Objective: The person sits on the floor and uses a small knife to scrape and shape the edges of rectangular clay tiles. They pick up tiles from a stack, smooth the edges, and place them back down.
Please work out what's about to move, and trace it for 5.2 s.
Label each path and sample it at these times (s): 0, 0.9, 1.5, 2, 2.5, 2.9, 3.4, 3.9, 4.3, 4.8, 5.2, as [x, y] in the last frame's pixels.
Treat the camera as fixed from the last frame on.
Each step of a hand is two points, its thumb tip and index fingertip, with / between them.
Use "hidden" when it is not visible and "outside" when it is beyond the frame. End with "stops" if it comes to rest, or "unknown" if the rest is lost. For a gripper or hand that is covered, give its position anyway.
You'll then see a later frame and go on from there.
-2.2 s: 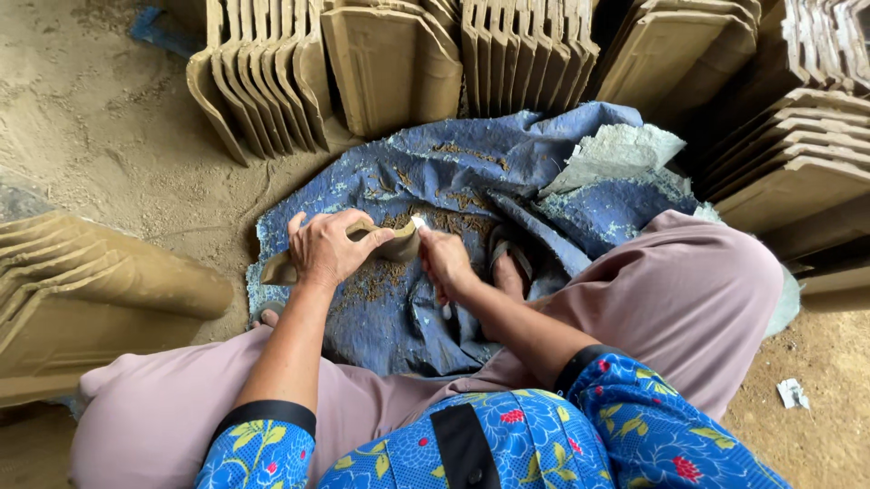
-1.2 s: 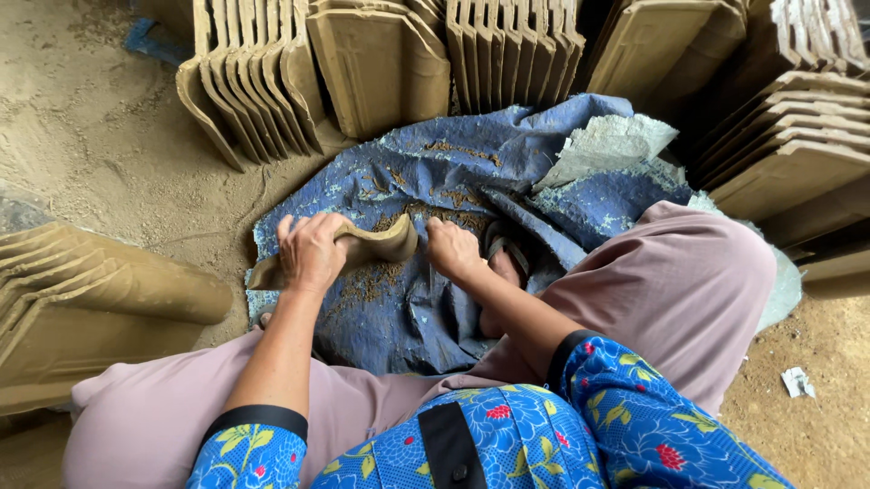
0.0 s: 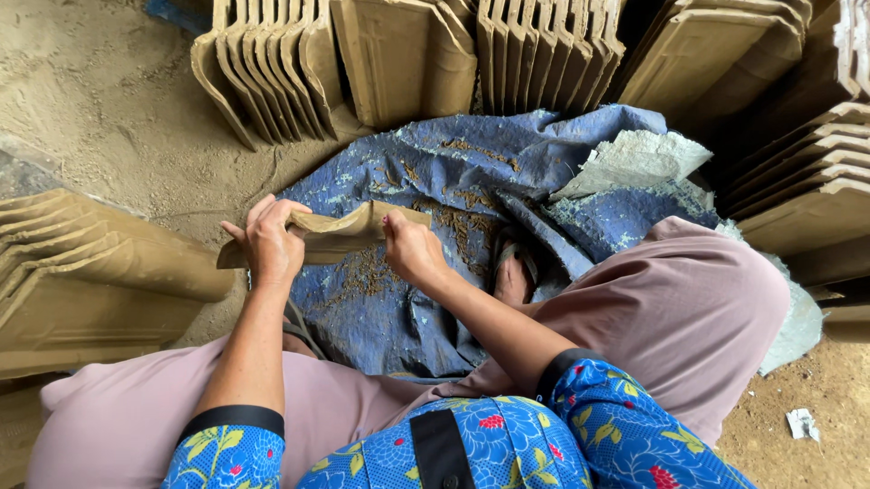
curved clay roof tile: [329, 234] [322, 232] [297, 238] [312, 240] [315, 235] [322, 240] [313, 242] [332, 253] [330, 267] [355, 215] [350, 223]
small pink-handled knife: [387, 223] [424, 227] [346, 226] [419, 235] [409, 220] [370, 257] [340, 216] [429, 239] [427, 258] [358, 200] [368, 203]
left hand: [296, 226]/[306, 218] [305, 237]/[267, 218] [314, 251]/[274, 222] [309, 249]/[268, 223] [306, 236]/[264, 223] [323, 242]/[278, 222] [319, 246]/[276, 224] [243, 201]/[208, 216] [285, 253]/[264, 247] [330, 255]/[338, 233] [309, 261]/[318, 245]
right hand: [388, 223]/[388, 237] [432, 236]/[429, 238] [355, 235]/[358, 236] [424, 241]/[426, 244] [405, 220]/[402, 236] [360, 218]/[359, 246] [333, 222]/[347, 236] [415, 237]/[430, 258] [422, 251]/[425, 263] [363, 211]/[367, 212] [385, 216]/[378, 213]

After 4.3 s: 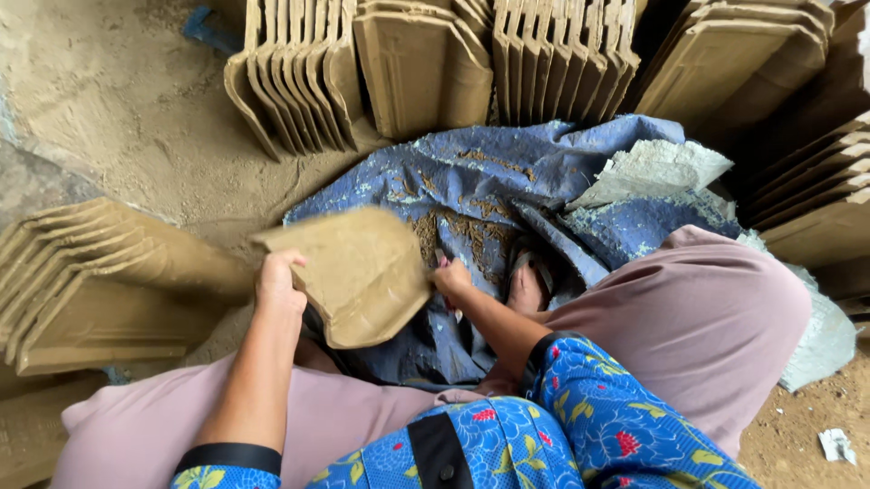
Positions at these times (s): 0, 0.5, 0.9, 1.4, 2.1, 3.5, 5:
curved clay roof tile: [351, 274] [375, 224] [370, 232] [381, 225] [363, 230] [355, 236] [335, 249]
small pink-handled knife: [444, 266] [379, 210] [388, 213] [459, 187] [383, 211] [444, 189] [366, 193]
left hand: [308, 260]/[289, 255] [351, 262]/[360, 242] [331, 268]/[340, 253] [331, 267]/[339, 242] [312, 212]/[341, 231] [296, 229]/[291, 244] [272, 272]/[276, 280]
right hand: [439, 260]/[442, 271] [383, 221]/[388, 222] [404, 226]/[397, 223] [468, 195]/[467, 198] [384, 207]/[378, 236] [442, 192]/[452, 201] [364, 202]/[363, 204]

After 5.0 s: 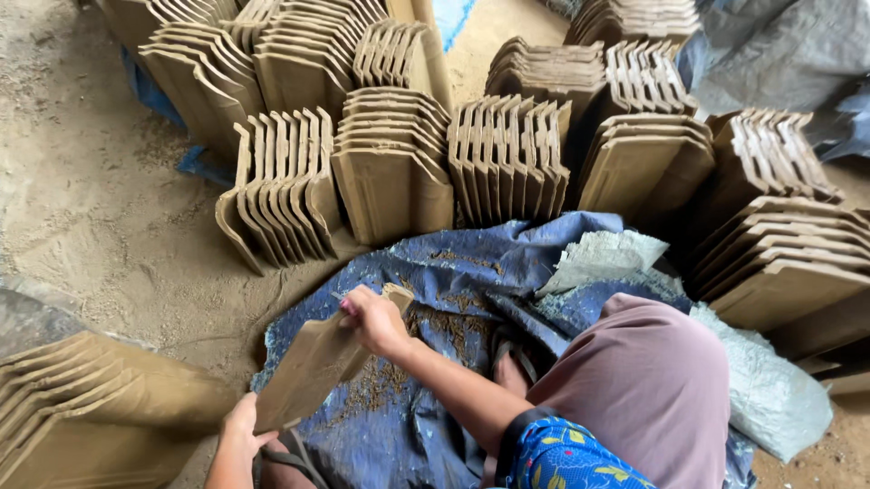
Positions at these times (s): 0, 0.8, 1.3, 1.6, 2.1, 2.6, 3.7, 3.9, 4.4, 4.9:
curved clay roof tile: [319, 360] [322, 357] [323, 357] [328, 349] [350, 331] [356, 327] [338, 331] [314, 354] [308, 352] [306, 357]
small pink-handled knife: [348, 307] [348, 311] [344, 320] [359, 301] [382, 276] [390, 270] [400, 283] [357, 304] [355, 299] [332, 308]
left hand: [255, 392]/[259, 400] [323, 353]/[311, 336] [319, 357]/[313, 339] [321, 359]/[314, 338] [339, 358]/[338, 339] [347, 357]/[345, 336] [331, 356]/[327, 338] [305, 353]/[295, 337] [294, 351]/[280, 335] [284, 343]/[281, 334]
right hand: [347, 315]/[346, 317] [344, 317]/[353, 319] [353, 331]/[358, 335] [361, 309]/[371, 309] [384, 283]/[389, 291] [393, 277]/[398, 287] [388, 292]/[390, 290] [333, 313]/[340, 298] [327, 310]/[336, 305] [325, 307]/[333, 329]

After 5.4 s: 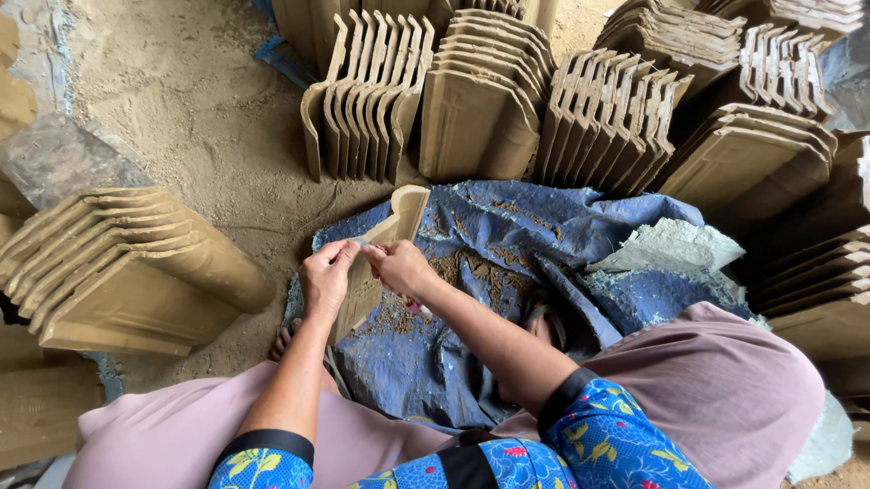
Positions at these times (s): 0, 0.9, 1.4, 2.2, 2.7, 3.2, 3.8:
curved clay roof tile: [370, 265] [402, 232] [398, 247] [367, 293] [356, 274] [343, 263] [366, 251]
small pink-handled knife: [378, 253] [432, 187] [429, 223] [399, 224] [413, 223] [369, 214] [404, 188]
left hand: [356, 244]/[354, 242] [400, 257]/[391, 245] [385, 288]/[369, 255] [307, 282]/[275, 300] [316, 315]/[300, 276] [312, 241]/[312, 230] [327, 233]/[334, 216]
right hand: [367, 249]/[375, 274] [435, 194]/[438, 203] [431, 222]/[424, 231] [400, 247]/[406, 238] [403, 236]/[415, 239] [364, 211]/[374, 215] [411, 195]/[418, 198]

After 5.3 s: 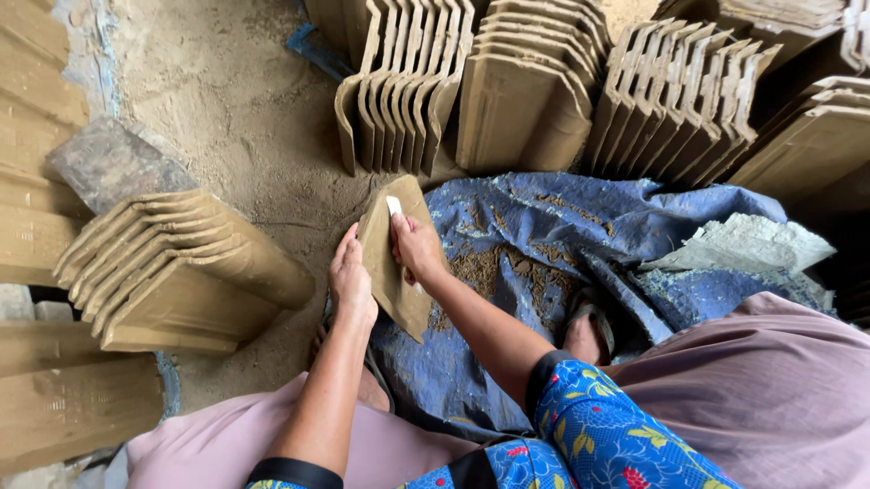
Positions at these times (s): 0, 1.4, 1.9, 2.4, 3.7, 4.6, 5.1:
curved clay roof tile: [391, 258] [217, 316] [210, 313] [218, 309] stops
small pink-handled knife: [400, 219] [272, 277] [293, 290] [472, 294] [401, 299] [375, 38] [329, 62]
curved clay roof tile: [349, 90] [349, 90] [349, 90] [349, 90] [349, 90] [365, 90] [319, 77]
left hand: [356, 240]/[356, 222] [194, 317]/[188, 297] [171, 294]/[172, 281] [164, 218]/[178, 215] [187, 255]/[201, 253] [361, 102]/[364, 86] [339, 113]/[339, 98]
right hand: [396, 216]/[393, 242] [264, 297]/[270, 284] [284, 310]/[284, 294] [457, 307]/[461, 302] [396, 314]/[393, 300] [371, 35]/[384, 53] [325, 67]/[329, 35]

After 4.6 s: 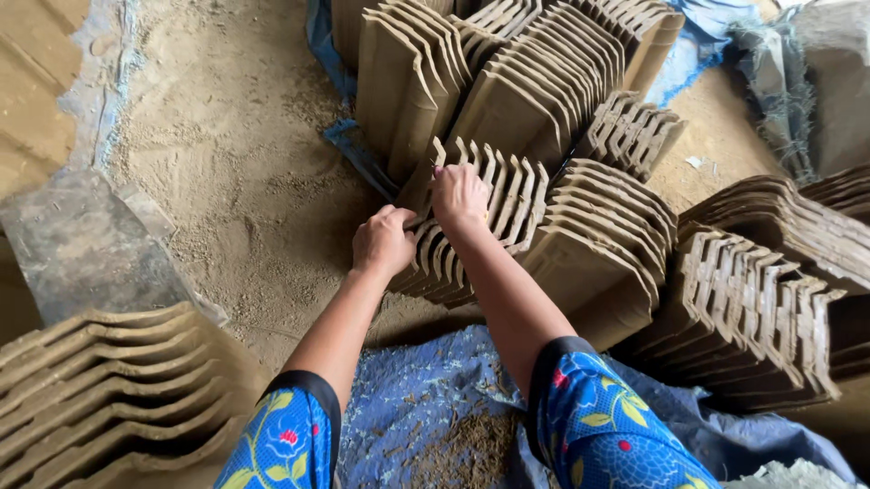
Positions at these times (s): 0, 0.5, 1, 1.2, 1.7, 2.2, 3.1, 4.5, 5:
small pink-handled knife: [438, 174] [387, 193] [386, 293] [433, 314] [622, 438] outside [637, 487] [642, 477] outside
curved clay roof tile: [415, 224] [372, 208] [346, 286] [384, 324] [546, 480] outside outside outside outside
left hand: [408, 237]/[414, 219] [387, 253]/[388, 233] [325, 272]/[330, 260] [365, 308]/[358, 291] [542, 457]/[525, 441] outside outside outside/[628, 487] outside/[607, 467]
right hand: [436, 171]/[443, 189] [382, 198]/[394, 166] [394, 304]/[401, 298] [443, 339]/[451, 323] [626, 446]/[629, 427] outside outside [642, 477]/outside outside

